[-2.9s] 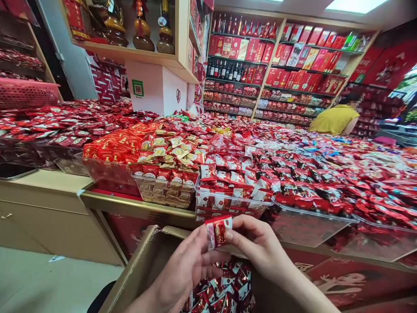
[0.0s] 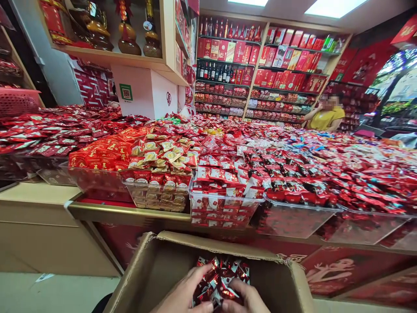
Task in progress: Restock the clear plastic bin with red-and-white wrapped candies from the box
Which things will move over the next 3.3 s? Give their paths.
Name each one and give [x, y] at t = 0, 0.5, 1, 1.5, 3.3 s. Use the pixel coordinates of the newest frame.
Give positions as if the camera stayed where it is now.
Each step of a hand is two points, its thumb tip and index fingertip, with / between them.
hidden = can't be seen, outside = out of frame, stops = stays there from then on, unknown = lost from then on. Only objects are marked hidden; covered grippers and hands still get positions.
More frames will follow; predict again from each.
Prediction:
red-and-white wrapped candy: hidden [234, 272] [229, 271] [228, 289] [197, 177]
red-and-white wrapped candy: hidden [215, 312] [219, 303] outside hidden
left hand: [207, 308]/[214, 266] [217, 302]/[217, 257] [229, 260]/[230, 254] [230, 292]/[230, 273] [190, 267]/[194, 261]
right hand: [222, 305]/[223, 299] [240, 267]/[233, 270] [237, 277]/[231, 294] [237, 277]/[238, 292] [204, 184]/[202, 182]

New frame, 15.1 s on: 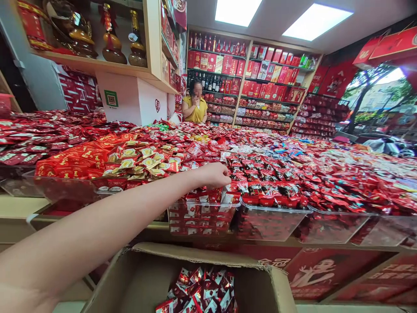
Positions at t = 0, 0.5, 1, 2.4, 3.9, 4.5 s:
red-and-white wrapped candy: [231, 185] [212, 191] [212, 191] hidden hidden hidden
red-and-white wrapped candy: hidden hidden hidden [195, 283] [197, 190] [191, 194]
left hand: [231, 182]/[227, 185] [207, 196]/[205, 195] [204, 183]/[205, 182] [184, 267]/[195, 255] [183, 195]/[186, 191] [184, 187]/[182, 195]

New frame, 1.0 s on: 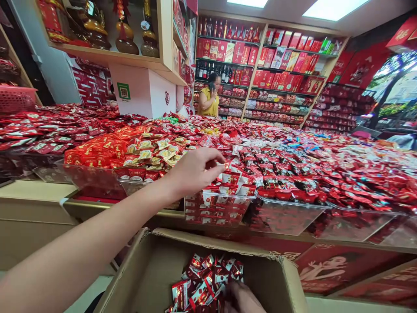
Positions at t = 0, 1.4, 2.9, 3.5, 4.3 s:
red-and-white wrapped candy: hidden [213, 264] [215, 179] [208, 184] [215, 181]
left hand: [224, 172]/[224, 172] [203, 249]/[212, 240] [201, 184]/[203, 180] [201, 177]/[198, 185] [212, 184]/[208, 188]

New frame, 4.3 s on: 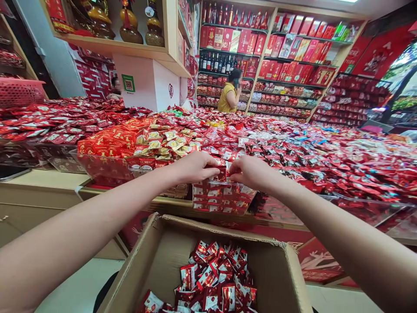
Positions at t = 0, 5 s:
right hand: [233, 176]/[232, 177] [238, 305]/[237, 306]

